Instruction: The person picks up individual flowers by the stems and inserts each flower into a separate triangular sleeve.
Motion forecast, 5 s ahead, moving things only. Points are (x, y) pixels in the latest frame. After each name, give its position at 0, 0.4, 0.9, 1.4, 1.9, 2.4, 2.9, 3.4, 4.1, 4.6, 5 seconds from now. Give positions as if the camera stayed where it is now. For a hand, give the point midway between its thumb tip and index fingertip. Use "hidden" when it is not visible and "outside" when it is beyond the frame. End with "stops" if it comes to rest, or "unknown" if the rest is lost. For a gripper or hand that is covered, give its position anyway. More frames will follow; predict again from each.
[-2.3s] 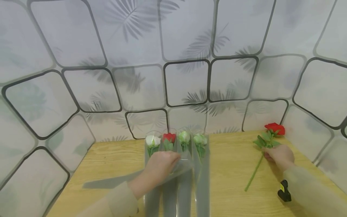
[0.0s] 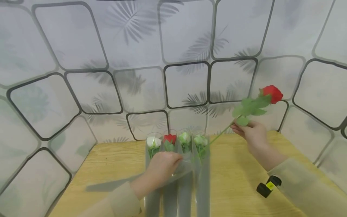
red rose with leafy stem: (239, 118) (227, 126) (209, 145) (200, 155) (203, 147) (209, 146) (213, 141) (214, 143) (198, 156) (194, 155) (191, 157)
clear and grey triangular sleeve: (150, 178) (151, 179) (153, 180) (151, 173) (150, 179) (150, 180) (152, 183) (150, 180) (151, 180) (149, 170) (148, 171)
left hand: (182, 159) (183, 157) (184, 154) (184, 154) (183, 155) (183, 156) (184, 157) (184, 157) (186, 156) (180, 148) (180, 147)
right hand: (235, 121) (222, 131) (201, 149) (193, 159) (198, 149) (205, 145) (211, 144) (213, 144) (200, 156) (197, 155) (208, 166)

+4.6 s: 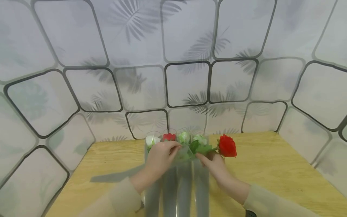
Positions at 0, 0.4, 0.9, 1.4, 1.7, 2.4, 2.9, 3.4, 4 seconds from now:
red rose with leafy stem: (194, 154) (191, 156) (189, 158) (183, 160) (178, 159) (160, 166) (157, 166) (157, 164) (166, 165)
left hand: (181, 147) (180, 146) (180, 148) (181, 150) (182, 151) (187, 153) (186, 152) (186, 149) (195, 150)
right hand: (197, 155) (208, 166) (229, 151) (218, 154) (212, 155) (194, 165) (192, 161) (201, 159) (194, 164)

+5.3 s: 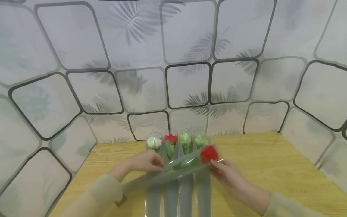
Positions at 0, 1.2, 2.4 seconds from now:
red rose with leafy stem: (179, 166) (217, 151) (221, 161)
clear and grey triangular sleeve: (169, 174) (215, 168) (224, 175)
left hand: (163, 169) (209, 162) (215, 171)
right hand: (208, 160) (222, 149) (225, 156)

